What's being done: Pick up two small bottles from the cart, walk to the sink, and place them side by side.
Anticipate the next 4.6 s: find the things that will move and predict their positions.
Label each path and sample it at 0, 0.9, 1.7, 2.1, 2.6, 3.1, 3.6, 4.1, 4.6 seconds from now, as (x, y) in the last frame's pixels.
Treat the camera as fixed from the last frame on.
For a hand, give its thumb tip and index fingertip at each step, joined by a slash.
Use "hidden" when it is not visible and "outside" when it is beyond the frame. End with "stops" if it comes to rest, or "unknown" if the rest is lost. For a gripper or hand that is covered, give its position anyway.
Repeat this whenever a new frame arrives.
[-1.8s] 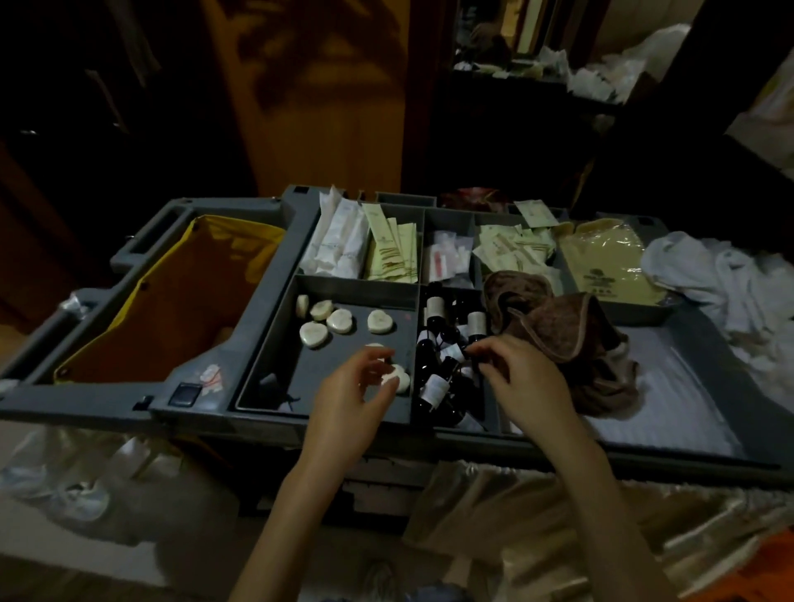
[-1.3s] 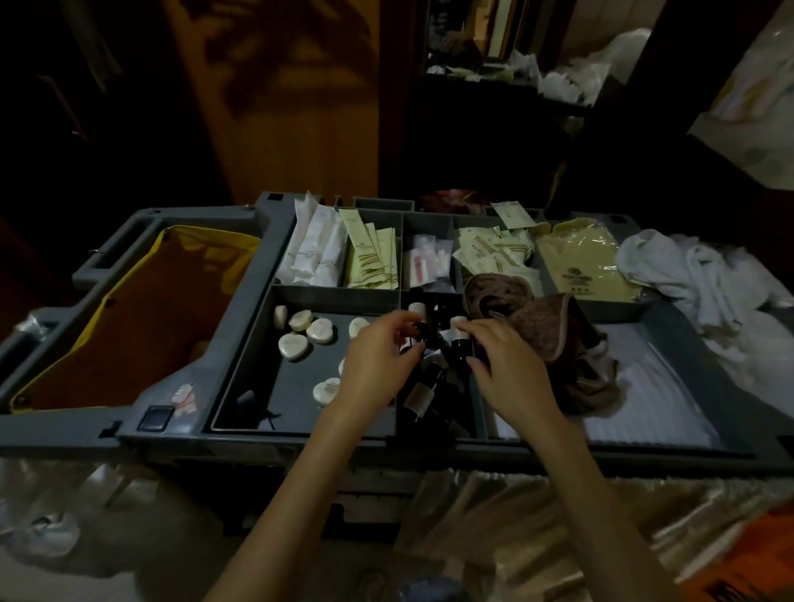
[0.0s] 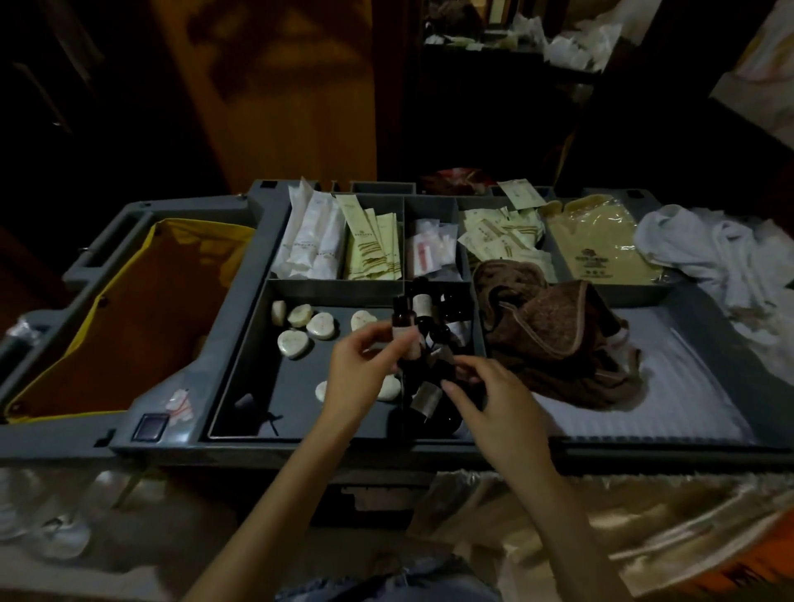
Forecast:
small dark bottle with cream label: (404, 333) (394, 367) (408, 361) (520, 376) outside hidden hidden hidden hidden
small dark bottle with white label: (427, 398) (421, 401) (472, 373) (570, 399) outside hidden hidden hidden hidden
left hand: (410, 333)/(412, 331) (402, 386)/(399, 364) (416, 378)/(418, 353) (523, 396)/(527, 371) outside unknown
right hand: (445, 379)/(450, 357) (406, 414)/(429, 354) (464, 386)/(461, 354) (588, 412)/(569, 381) outside unknown

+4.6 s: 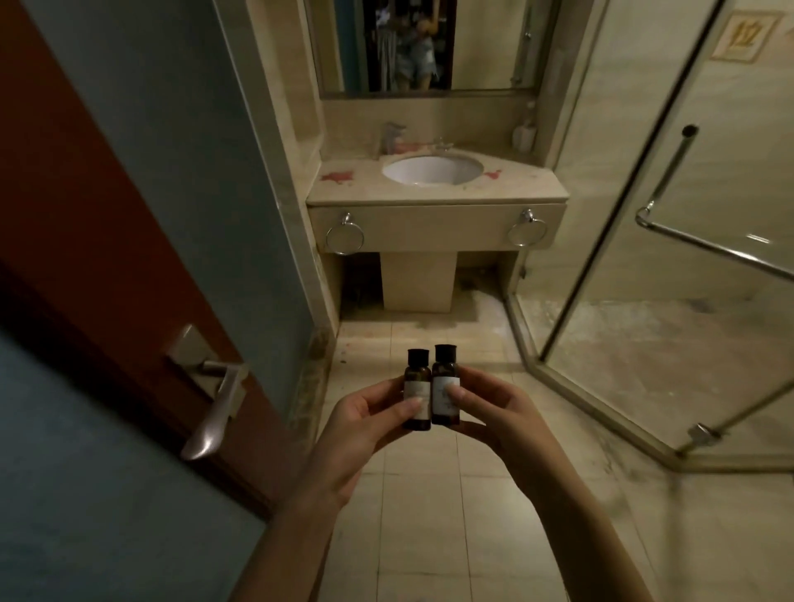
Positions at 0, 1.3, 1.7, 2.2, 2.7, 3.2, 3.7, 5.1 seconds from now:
small dark bottle with cream label: (417, 390) (382, 132) (381, 93) (366, 84) (327, 78) (320, 86) (320, 79) (326, 102)
small dark bottle with white label: (445, 386) (394, 170) (388, 122) (372, 116) (338, 106) (329, 124) stops
left hand: (417, 407)/(420, 378) (386, 160)/(381, 155) (381, 114)/(377, 109) (366, 107)/(362, 104) (331, 100)/(327, 97) (329, 108)/(324, 115) (328, 100)/(325, 110) (323, 121)/(322, 115)
right hand: (451, 391)/(443, 366) (394, 164)/(390, 161) (389, 116)/(384, 113) (372, 109)/(368, 108) (337, 99)/(336, 103) (326, 123)/(327, 117) stops

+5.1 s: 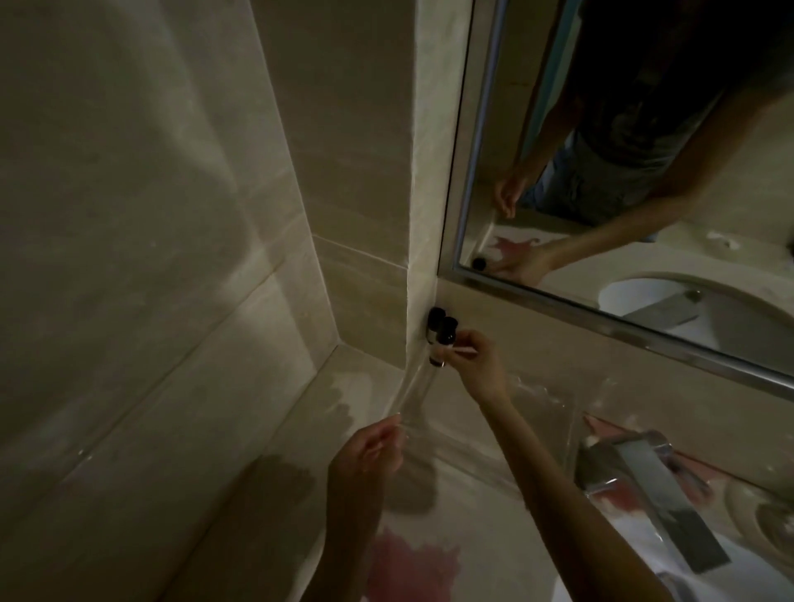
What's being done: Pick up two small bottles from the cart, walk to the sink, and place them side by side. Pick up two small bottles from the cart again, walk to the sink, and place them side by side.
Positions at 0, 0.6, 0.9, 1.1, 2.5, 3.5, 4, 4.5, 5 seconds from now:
small dark bottle with cream label: (442, 343) (429, 337) (429, 339) (430, 342) outside hidden hidden hidden hidden
left hand: (402, 433)/(402, 422) (392, 432)/(393, 420) (392, 429)/(392, 415) (392, 428)/(392, 415) outside unknown
right hand: (434, 346)/(443, 341) (425, 344)/(437, 339) (425, 341)/(440, 337) (430, 346)/(450, 340) outside unknown

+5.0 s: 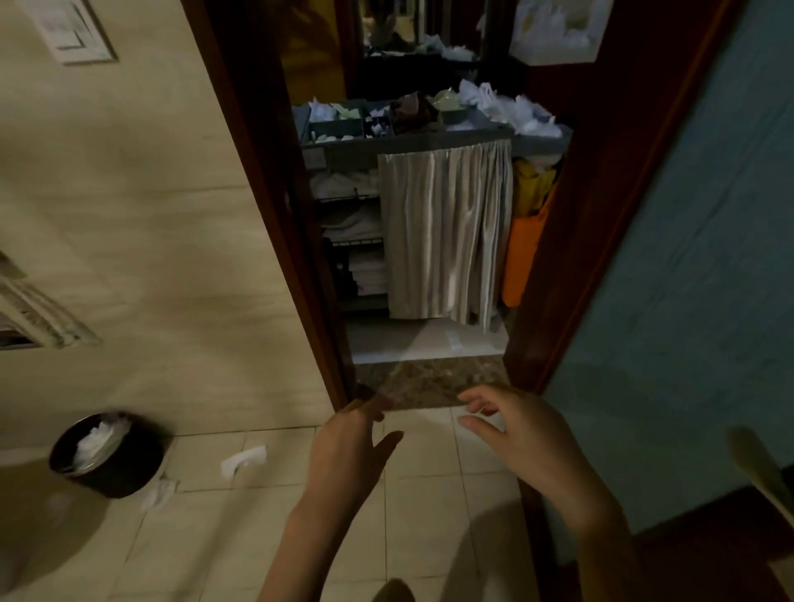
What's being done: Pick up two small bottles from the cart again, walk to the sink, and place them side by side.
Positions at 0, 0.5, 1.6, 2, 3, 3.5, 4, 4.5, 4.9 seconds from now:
small dark bottle with white label: hidden hidden hidden hidden (378, 127) (380, 125) (383, 123) (383, 121) (378, 106)
left hand: (406, 424)/(397, 398) (412, 300)/(410, 288) (410, 150)/(405, 144) (400, 144)/(397, 136) (363, 119)/(365, 117) (364, 118)/(366, 116) (366, 120)/(367, 115) (365, 120)/(365, 113) (365, 112)/(366, 109)
right hand: (457, 416)/(453, 394) (446, 292)/(442, 282) (426, 131)/(421, 128) (415, 128)/(410, 127) (376, 129)/(374, 124) (376, 128)/(374, 124) (379, 125)/(378, 122) (379, 123)/(377, 119) (374, 109)/(374, 101)

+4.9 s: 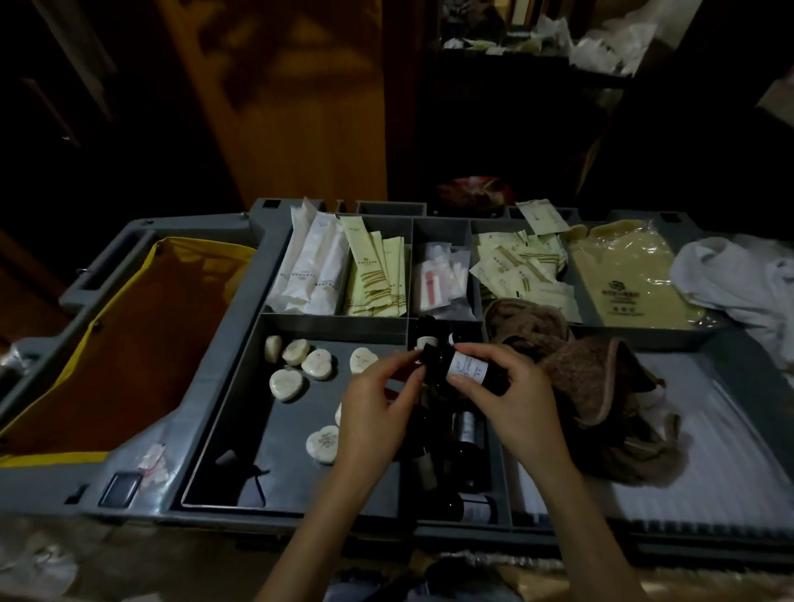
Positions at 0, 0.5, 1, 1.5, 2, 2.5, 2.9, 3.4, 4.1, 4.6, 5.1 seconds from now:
small dark bottle with white label: (465, 366) (443, 353) (462, 328) (468, 331) (465, 329) (456, 330) (497, 378) outside hidden hidden hidden
small dark bottle with cream label: (427, 345) hidden hidden hidden (409, 321) (410, 330) (448, 362) (736, 570) hidden hidden hidden
left hand: (418, 367)/(425, 348) (421, 347)/(424, 324) (440, 338)/(418, 319) (450, 342)/(434, 327) (412, 324)/(413, 314) (422, 339)/(429, 325) (453, 370)/(468, 362) (754, 601)/(761, 577) unknown
right hand: (451, 374)/(453, 346) (428, 364)/(441, 332) (442, 337)/(463, 311) (448, 338)/(468, 311) (446, 337)/(462, 311) (439, 349)/(453, 318) (478, 373)/(491, 355) outside unknown

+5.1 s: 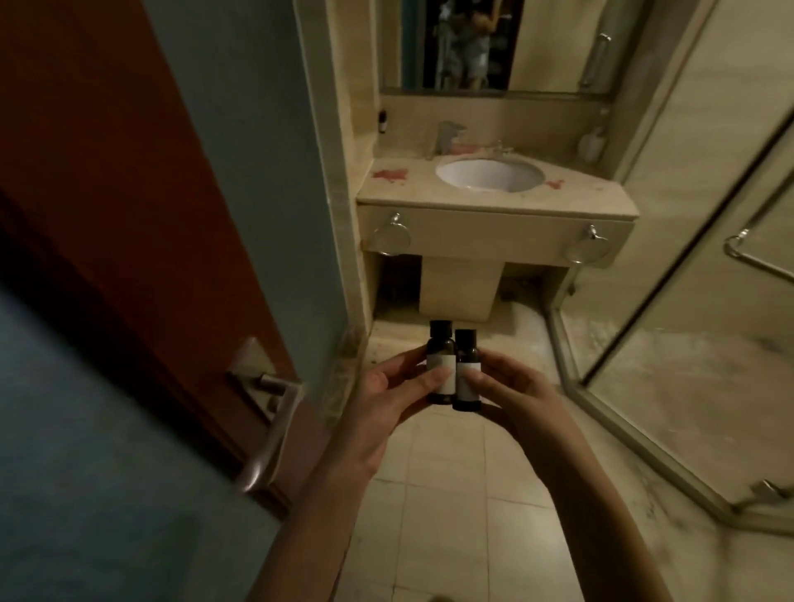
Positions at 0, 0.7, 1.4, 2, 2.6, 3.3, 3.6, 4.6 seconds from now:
small dark bottle with white label: (466, 371) (512, 230) (501, 177) (434, 126) (411, 100) (397, 115) (394, 117) (390, 123)
small dark bottle with cream label: (440, 364) (503, 222) (487, 175) (424, 129) (402, 103) (390, 116) (388, 125) (389, 125)
left hand: (442, 380)/(444, 354) (512, 220)/(501, 222) (494, 176)/(485, 179) (427, 132)/(423, 128) (405, 106)/(402, 103) (393, 118)/(390, 115) (391, 131)/(388, 122) (391, 128)/(388, 123)
right hand: (469, 374)/(460, 350) (511, 228)/(506, 222) (504, 174)/(496, 176) (435, 126)/(431, 126) (409, 99)/(407, 100) (397, 115)/(396, 116) (392, 118)/(396, 116) (389, 126)/(392, 125)

